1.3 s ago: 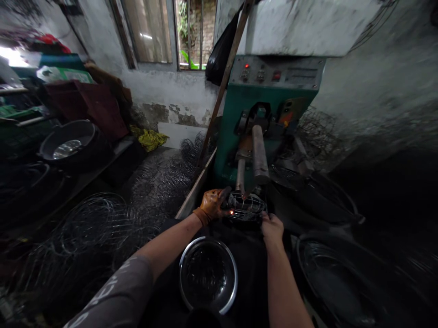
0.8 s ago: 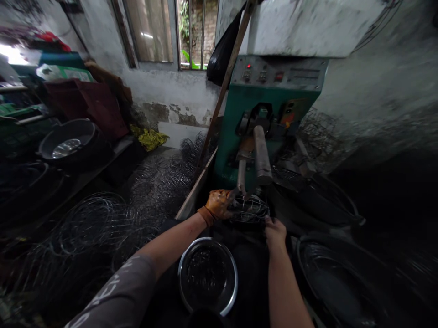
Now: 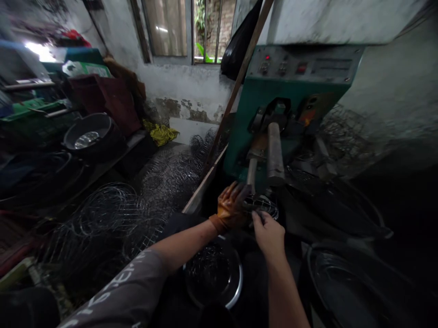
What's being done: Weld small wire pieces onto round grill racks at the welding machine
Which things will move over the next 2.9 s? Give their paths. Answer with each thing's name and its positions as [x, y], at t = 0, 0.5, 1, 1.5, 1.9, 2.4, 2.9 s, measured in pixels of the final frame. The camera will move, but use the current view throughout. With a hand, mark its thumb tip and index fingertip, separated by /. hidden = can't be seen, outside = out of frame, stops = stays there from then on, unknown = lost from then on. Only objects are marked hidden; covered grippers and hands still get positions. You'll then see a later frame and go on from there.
round wire grill rack: [257, 206] [248, 205] [250, 205] [252, 206] [255, 205] stops
left hand: [248, 212]/[243, 187] [228, 209]/[223, 191] [235, 209]/[231, 188] [236, 208]/[232, 188] [238, 207]/[231, 188] [243, 208]/[238, 189] [239, 207]/[236, 188]
right hand: [254, 214]/[251, 216] [244, 205]/[244, 208] [260, 211]/[260, 214] [262, 211]/[260, 214] [259, 211]/[257, 213] [268, 213]/[265, 215] [266, 213]/[265, 215]

